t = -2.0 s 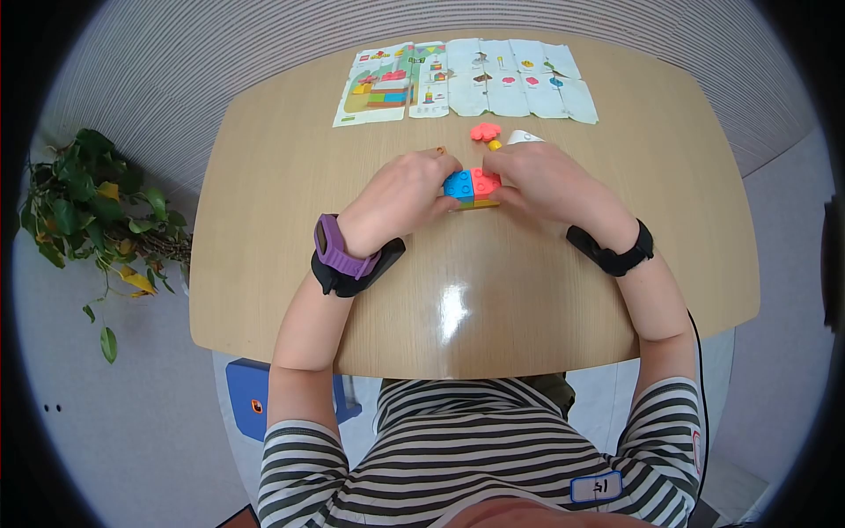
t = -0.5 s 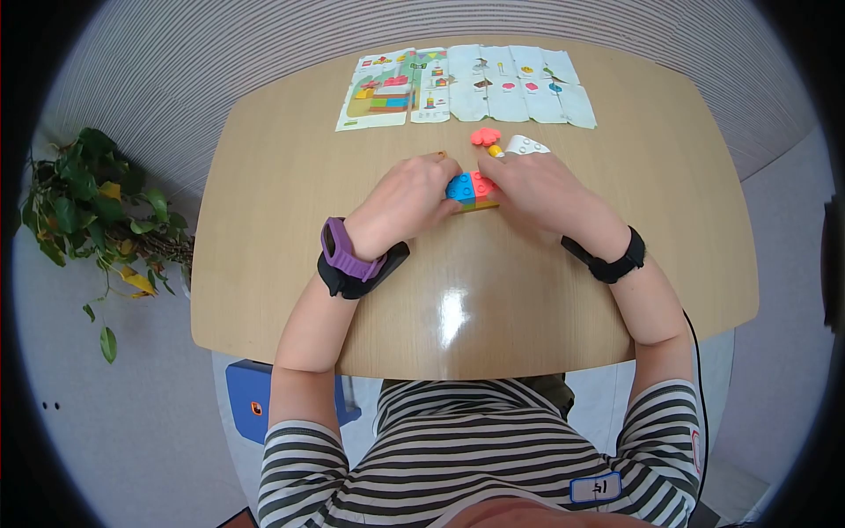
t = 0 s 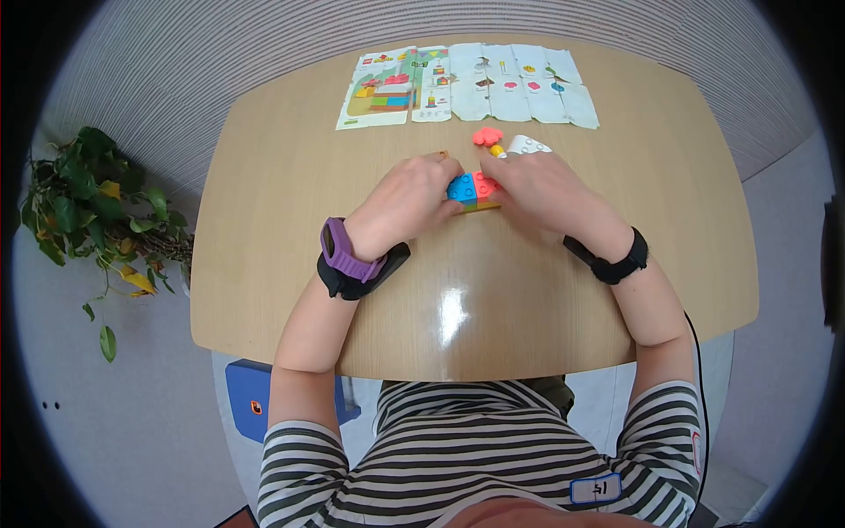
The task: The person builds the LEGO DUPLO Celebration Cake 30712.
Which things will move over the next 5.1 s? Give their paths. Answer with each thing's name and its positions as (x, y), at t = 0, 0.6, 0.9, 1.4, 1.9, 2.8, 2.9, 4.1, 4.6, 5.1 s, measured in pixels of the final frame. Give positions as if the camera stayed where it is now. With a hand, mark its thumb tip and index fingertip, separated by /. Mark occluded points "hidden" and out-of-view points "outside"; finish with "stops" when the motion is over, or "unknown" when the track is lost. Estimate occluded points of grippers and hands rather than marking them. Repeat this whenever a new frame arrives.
multicolored DUPLO brick stack: (473, 191) (473, 192) (474, 193) (474, 192) (476, 194) (477, 202) stops
brown DUPLO plate: (444, 154) (444, 154) (436, 164) (435, 171) (469, 169) (479, 183) stops
left hand: (455, 208)/(451, 184) (449, 191)/(439, 163) (421, 174)/(416, 150) (417, 181)/(413, 166) (450, 186)/(443, 159) (459, 197)/(460, 171) (461, 197)/(462, 171) (458, 202)/(459, 176) (458, 203)/(457, 177) (465, 218)/(453, 189)
right hand: (501, 186)/(502, 175) (504, 186)/(503, 178) (506, 185)/(502, 177) (507, 185)/(502, 176) (506, 188)/(499, 158) (501, 198)/(493, 166) (501, 198)/(493, 165) (500, 198)/(492, 173) stops

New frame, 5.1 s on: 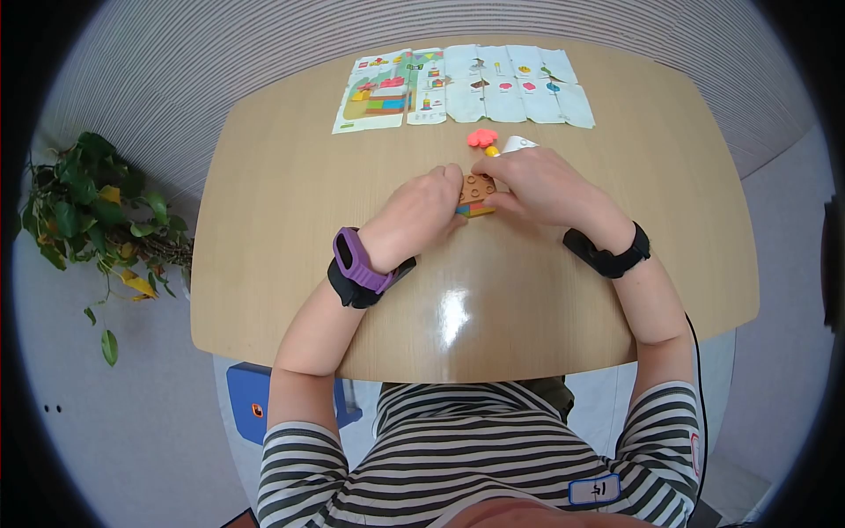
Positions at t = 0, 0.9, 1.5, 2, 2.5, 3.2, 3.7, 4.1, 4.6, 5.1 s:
multicolored DUPLO brick stack: (474, 209) (475, 207) (475, 207) (475, 206) (476, 206) (505, 232) (471, 196) (471, 197) (466, 199) (464, 200)
brown DUPLO plate: (474, 189) (475, 187) (475, 187) (475, 188) (475, 187) (501, 214) (470, 177) (466, 179) (455, 189) (450, 190)
pink flower piece: (482, 137) (482, 137) (482, 137) (479, 137) (479, 139) (481, 147) (482, 153) (478, 130) (454, 174) (449, 175)
right hand: (492, 201)/(484, 176) (508, 164)/(496, 143) (500, 174)/(477, 155) (487, 140)/(475, 126) (495, 147)/(481, 136) (499, 156)/(479, 149) (488, 156)/(473, 148) (487, 142)/(472, 124) (468, 183)/(460, 172) (462, 187)/(457, 176)

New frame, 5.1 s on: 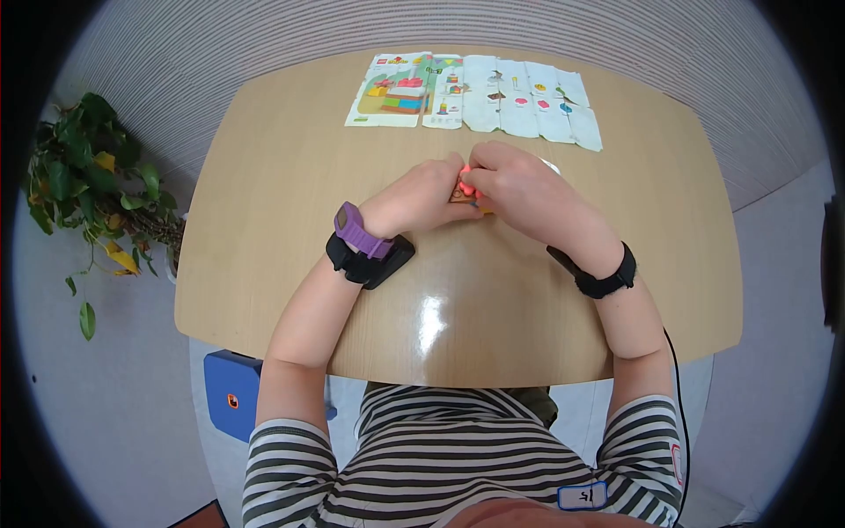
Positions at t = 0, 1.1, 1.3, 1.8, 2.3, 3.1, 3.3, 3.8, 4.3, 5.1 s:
multicolored DUPLO brick stack: (478, 207) (458, 162) stops
brown DUPLO plate: (463, 195) (458, 147) stops
pink flower piece: (467, 181) (456, 133) stops
white toy candle with yellow flame: (518, 179) (518, 179) (518, 179) (519, 181) (500, 195) (473, 224) (473, 225) (485, 207) (470, 182) (470, 189)
white curved DUPLO brick: (551, 166) (551, 166) (535, 169) (529, 173) (507, 187) (479, 210) (477, 207) (482, 210) stops
left hand: (477, 212)/(461, 184) (441, 165)/(430, 131) (440, 165)/(428, 128) (449, 158)/(433, 136) (479, 213)/(475, 184) (455, 225)/(449, 213) (452, 233)/(443, 226) (478, 205)/(479, 193) (477, 188)/(468, 174) (480, 186)/(467, 178)
right hand: (480, 194)/(476, 183) (550, 184)/(537, 147) (556, 191)/(543, 147) (539, 202)/(528, 171) (518, 206)/(507, 179) (490, 227)/(480, 196) (494, 222)/(483, 197) (498, 209)/(488, 197) (488, 201)/(489, 191) (489, 199)/(488, 188)

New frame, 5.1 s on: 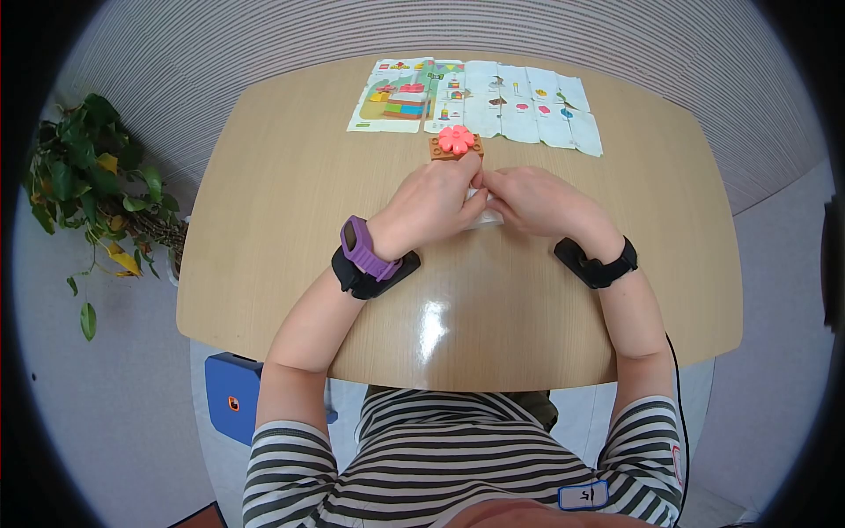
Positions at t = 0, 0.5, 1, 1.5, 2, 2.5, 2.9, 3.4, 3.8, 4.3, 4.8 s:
white toy candle with yellow flame: (471, 194) (473, 194) (492, 186) (494, 178) (488, 180) (496, 168) (494, 168) (493, 191) (496, 196) stops
left hand: (481, 191)/(468, 183) (485, 197)/(468, 187) (489, 205)/(465, 198) (491, 189)/(473, 181) (501, 194)/(482, 182) (503, 193)/(481, 190) (495, 196)/(477, 188) (487, 217)/(475, 196) (479, 221)/(476, 196) (472, 222)/(474, 198) (468, 228)/(472, 197)
right hand: (490, 204)/(489, 194) (490, 205)/(490, 196) (509, 185)/(515, 175) (512, 186)/(519, 175) (494, 190)/(490, 165) (500, 180)/(487, 153) (496, 180)/(490, 159) (505, 193)/(501, 178) (503, 197)/(503, 184) (500, 202)/(504, 188) (504, 206)/(502, 190)

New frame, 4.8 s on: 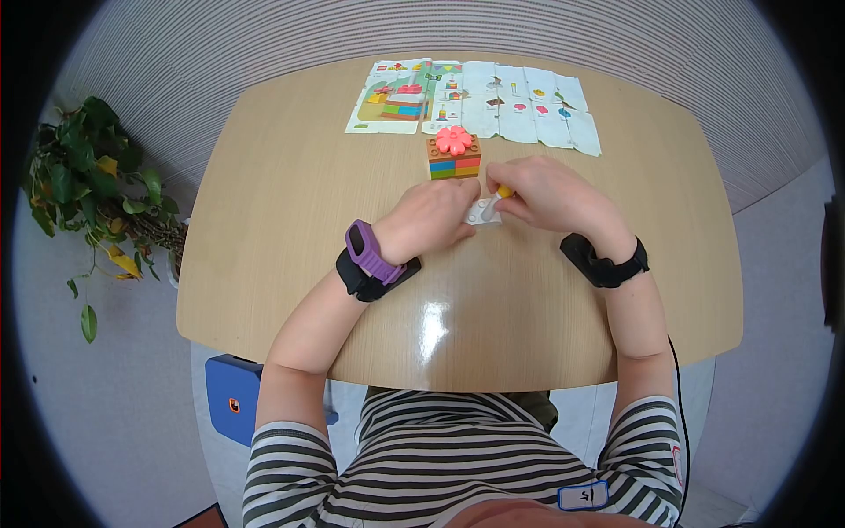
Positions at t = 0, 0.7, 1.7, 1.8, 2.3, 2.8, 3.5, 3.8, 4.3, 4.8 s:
multicolored DUPLO brick stack: (454, 168) (454, 168) (454, 168) (454, 168) (454, 168) (454, 168) (454, 168) (454, 168) (469, 171) (483, 174)
brown DUPLO plate: (453, 152) (453, 152) (453, 152) (453, 152) (453, 152) (453, 152) (453, 152) (453, 152) (464, 155) (479, 157)
pink flower piece: (453, 140) (453, 140) (453, 140) (453, 140) (453, 140) (453, 140) (453, 140) (453, 140) (469, 150) (487, 151)
white toy candle with yellow flame: (495, 201) (494, 198) hidden hidden hidden hidden (477, 204) (421, 200) (399, 164) (416, 158)
white curved DUPLO brick: (482, 214) (480, 213) (468, 219) (467, 216) (465, 215) (469, 216) (471, 216) (431, 213) (410, 179) (424, 175)
left hand: (466, 229)/(470, 197) (463, 228)/(475, 196) (470, 228)/(468, 212) (470, 229)/(466, 213) (467, 230)/(463, 210) (469, 231)/(463, 209) (467, 234)/(451, 212) (416, 233)/(408, 204) (399, 199)/(387, 186) (416, 195)/(397, 185)
right hand: (502, 207)/(500, 191) (500, 203)/(498, 186) (483, 211)/(480, 204) (481, 211)/(478, 203) (480, 214)/(471, 201) (485, 216)/(469, 204) (492, 233)/(488, 209) (509, 214)/(501, 186) (480, 169)/(457, 138) (496, 174)/(477, 137)

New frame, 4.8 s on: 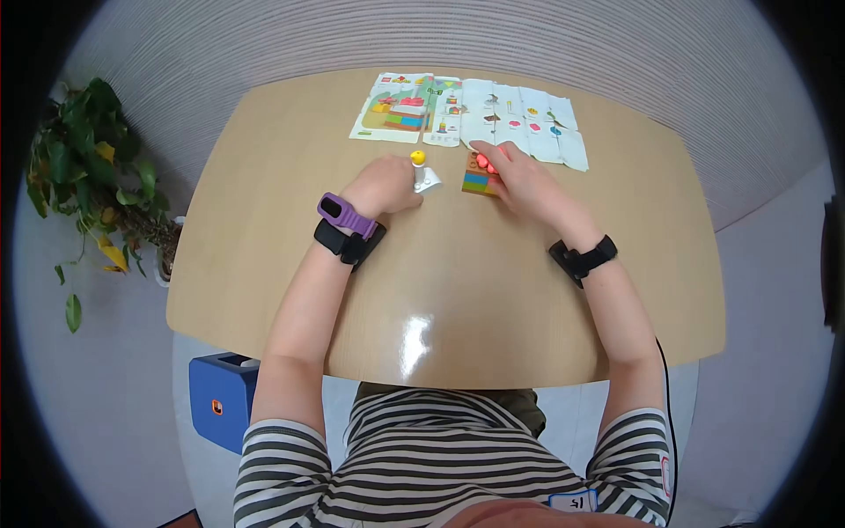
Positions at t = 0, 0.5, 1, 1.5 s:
left hand: (416, 199)/(398, 189) (406, 260)/(388, 229) (423, 301)/(409, 262) (429, 294)/(414, 254)
right hand: (493, 183)/(477, 147) (561, 399)/(549, 380) (535, 432)/(543, 423) (528, 432)/(536, 414)

